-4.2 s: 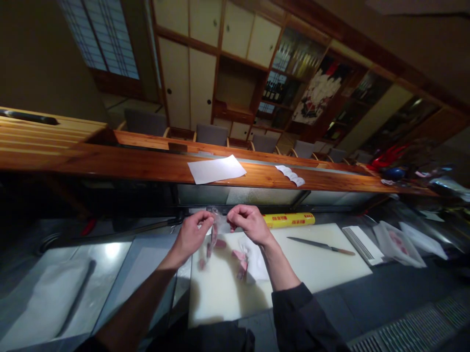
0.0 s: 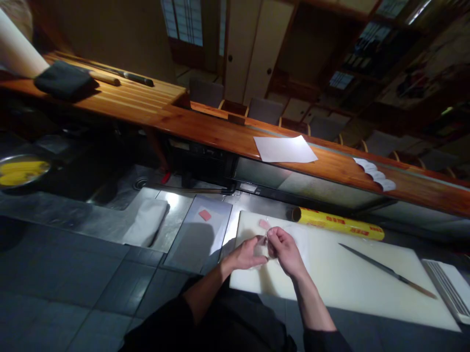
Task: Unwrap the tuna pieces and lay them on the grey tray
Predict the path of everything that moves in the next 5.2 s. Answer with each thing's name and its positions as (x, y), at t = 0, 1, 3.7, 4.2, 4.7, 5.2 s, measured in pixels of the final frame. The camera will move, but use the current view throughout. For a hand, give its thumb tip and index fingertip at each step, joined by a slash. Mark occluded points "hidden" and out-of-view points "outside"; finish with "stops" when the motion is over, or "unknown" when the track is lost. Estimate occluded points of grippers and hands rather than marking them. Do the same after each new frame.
clear plastic wrap: (267, 248) (257, 243) (277, 242) stops
pink tuna slice: hidden (249, 244) hidden (200, 220) stops
pink tuna slice: hidden (256, 260) (283, 256) (283, 256) (283, 256) hidden
left hand: (263, 259)/(263, 247) (245, 218)/(243, 225) unknown
right hand: (270, 231)/(272, 241) (274, 224)/(269, 236) (256, 231)/(259, 220) (210, 218)/(208, 214) (201, 224)/(202, 218) (263, 235)/(262, 233)

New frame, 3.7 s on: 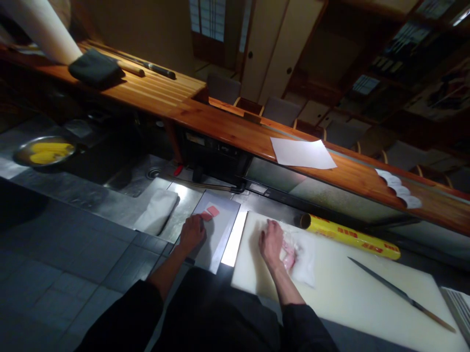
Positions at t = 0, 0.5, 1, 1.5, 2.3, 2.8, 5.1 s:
clear plastic wrap: (289, 252) (289, 252) (289, 252) (289, 252) (278, 232) hidden hidden
pink tuna slice: hidden (267, 243) (267, 243) (272, 242) (277, 241) hidden hidden
right hand: (264, 232)/(267, 222) (218, 214)/(216, 210) (208, 219)/(210, 213) (270, 238)/(269, 235) (289, 232)/(285, 236) unknown

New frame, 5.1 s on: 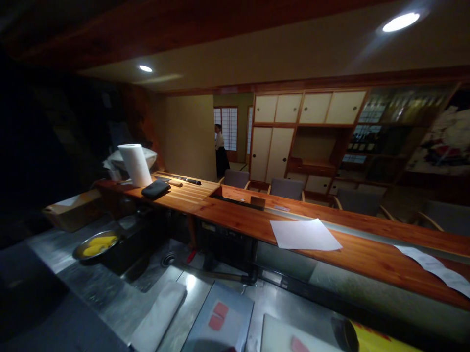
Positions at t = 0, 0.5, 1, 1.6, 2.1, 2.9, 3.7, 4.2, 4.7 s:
pink tuna slice: hidden outside (212, 345) (215, 326) (214, 330) (214, 338) stops
pink tuna slice: (300, 345) (300, 345) (300, 345) (300, 345) (294, 349) outside outside outside outside

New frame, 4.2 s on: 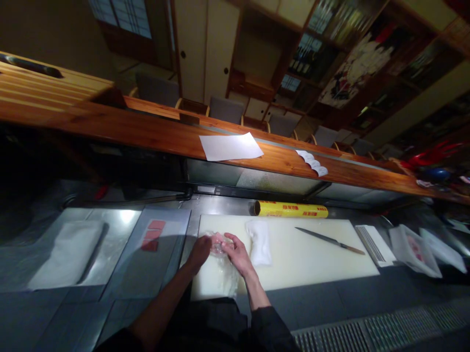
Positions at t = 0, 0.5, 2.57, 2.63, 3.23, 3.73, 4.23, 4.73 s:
clear plastic wrap: (222, 258) (226, 266) (223, 257) (221, 258) (226, 262) (222, 242) (232, 237) (239, 248)
pink tuna slice: (218, 240) (220, 242) hidden hidden (171, 232) stops
pink tuna slice: hidden hidden hidden hidden hidden (205, 231) (213, 240) (213, 250)
pink tuna slice: hidden hidden hidden hidden hidden (215, 251) (229, 237) (234, 241)
right hand: (223, 243)/(225, 238) (225, 241)/(230, 250) (225, 243)/(232, 253) (223, 243)/(229, 253) (220, 244)/(222, 237) (227, 237)/(231, 243) (236, 224)/(237, 230) (240, 221)/(240, 227)

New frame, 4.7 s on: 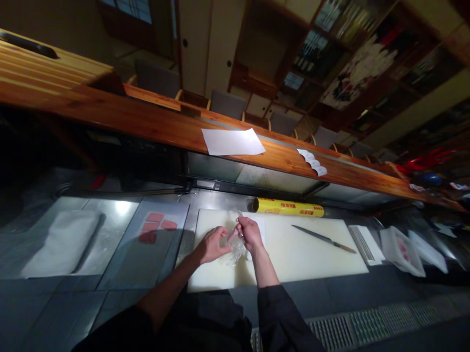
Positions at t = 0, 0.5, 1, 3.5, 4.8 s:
clear plastic wrap: (237, 242) (232, 237) (225, 244) (233, 247) (240, 245)
pink tuna slice: (211, 244) (210, 255) (212, 247) (195, 249) (225, 263)
pink tuna slice: (232, 236) (233, 233) (218, 235) (219, 236) (240, 250)
left hand: (228, 247)/(225, 236) (217, 235)/(216, 241) (213, 236)/(210, 243) (200, 246)/(199, 243) (226, 264)/(222, 264)
right hand: (239, 216)/(238, 223) (247, 215)/(247, 222) (226, 236)/(229, 241) (249, 237)/(249, 247) (262, 238)/(265, 231)

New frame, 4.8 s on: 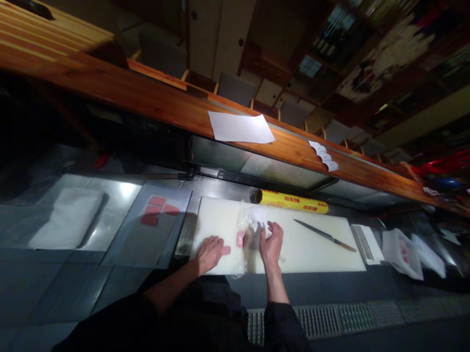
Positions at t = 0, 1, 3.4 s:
pink tuna slice: (225, 250) hidden (152, 216)
left hand: (225, 251)/(222, 251) (146, 227)/(140, 217) (124, 242)/(113, 230)

